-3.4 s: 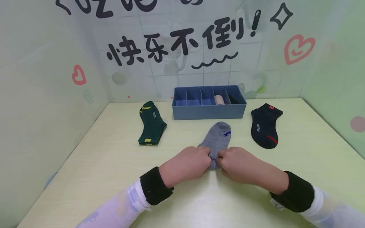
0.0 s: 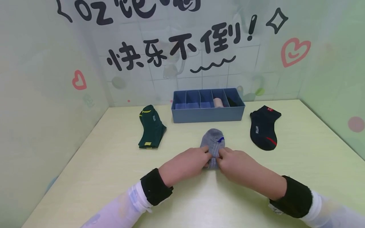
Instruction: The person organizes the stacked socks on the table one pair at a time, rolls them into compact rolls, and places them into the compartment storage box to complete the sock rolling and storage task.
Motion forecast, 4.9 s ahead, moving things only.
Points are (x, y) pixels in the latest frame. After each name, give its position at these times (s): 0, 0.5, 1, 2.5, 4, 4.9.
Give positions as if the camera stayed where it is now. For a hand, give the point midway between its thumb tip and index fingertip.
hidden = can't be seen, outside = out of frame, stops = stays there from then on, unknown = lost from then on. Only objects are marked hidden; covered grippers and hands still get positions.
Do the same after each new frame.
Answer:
gray socks with blue marks: (213, 149) (214, 149) (214, 149) (213, 150) (211, 155) (213, 158)

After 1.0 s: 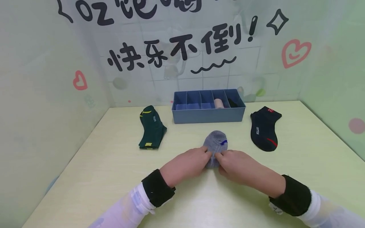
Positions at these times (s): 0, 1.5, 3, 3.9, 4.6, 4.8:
gray socks with blue marks: (214, 149) (213, 151) (211, 156) (214, 159) stops

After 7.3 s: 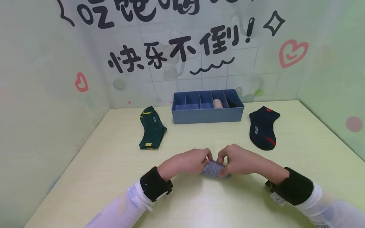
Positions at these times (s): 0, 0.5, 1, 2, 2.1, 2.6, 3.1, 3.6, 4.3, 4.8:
gray socks with blue marks: (214, 170) (211, 153) (208, 94) hidden hidden hidden (206, 103) stops
green socks with yellow marks: (152, 129) (152, 129) (152, 129) (154, 126) (154, 127) (166, 132) (194, 145) (208, 153) (213, 151) (212, 156)
left hand: (206, 160) (200, 140) (165, 143) (163, 146) (165, 146) (179, 147) (206, 169) (182, 145) (185, 152) (182, 156)
right hand: (217, 170) (213, 150) (208, 99) (199, 105) (199, 104) (193, 112) (212, 170) (233, 168) (236, 162) (237, 163)

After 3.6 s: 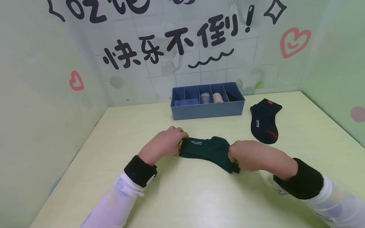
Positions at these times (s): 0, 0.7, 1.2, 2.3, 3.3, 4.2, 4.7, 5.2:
green socks with yellow marks: (208, 150) (214, 148) (213, 153) (217, 156) (213, 156) (220, 164) (233, 178) (236, 179)
left hand: (182, 142) (186, 149) (183, 153) (188, 154) unknown
right hand: (235, 164) (238, 158) (238, 159) (242, 165) (221, 182) (220, 170) (215, 149) (215, 145)

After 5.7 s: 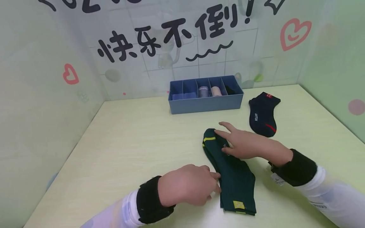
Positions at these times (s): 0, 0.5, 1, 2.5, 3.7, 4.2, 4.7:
green socks with yellow marks: (231, 170) (219, 156) (221, 156) (213, 151) stops
left hand: (210, 194) (203, 178) (207, 179) (208, 172) (204, 167) stops
right hand: (214, 141) (224, 182) (220, 190) (220, 175) (220, 174) (220, 170) (220, 168)

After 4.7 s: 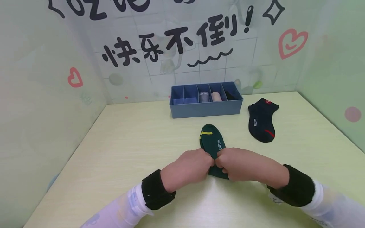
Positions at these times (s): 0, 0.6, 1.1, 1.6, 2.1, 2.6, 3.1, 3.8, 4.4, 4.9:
green socks with yellow marks: (215, 153) (213, 151) (213, 148) (211, 149) (211, 148) (211, 147) (211, 146) (214, 145) (213, 153) (212, 154)
left hand: (202, 168) (203, 168) (203, 167) (202, 167) (202, 166) (206, 165) (205, 164) (205, 160) (203, 169) (202, 169)
right hand: (220, 171) (217, 170) (215, 161) (216, 163) (218, 164) (217, 161) (218, 160) (217, 158) (215, 164) (217, 165)

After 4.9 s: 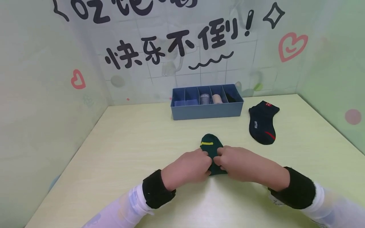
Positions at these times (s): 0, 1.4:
left hand: (203, 170) (205, 163)

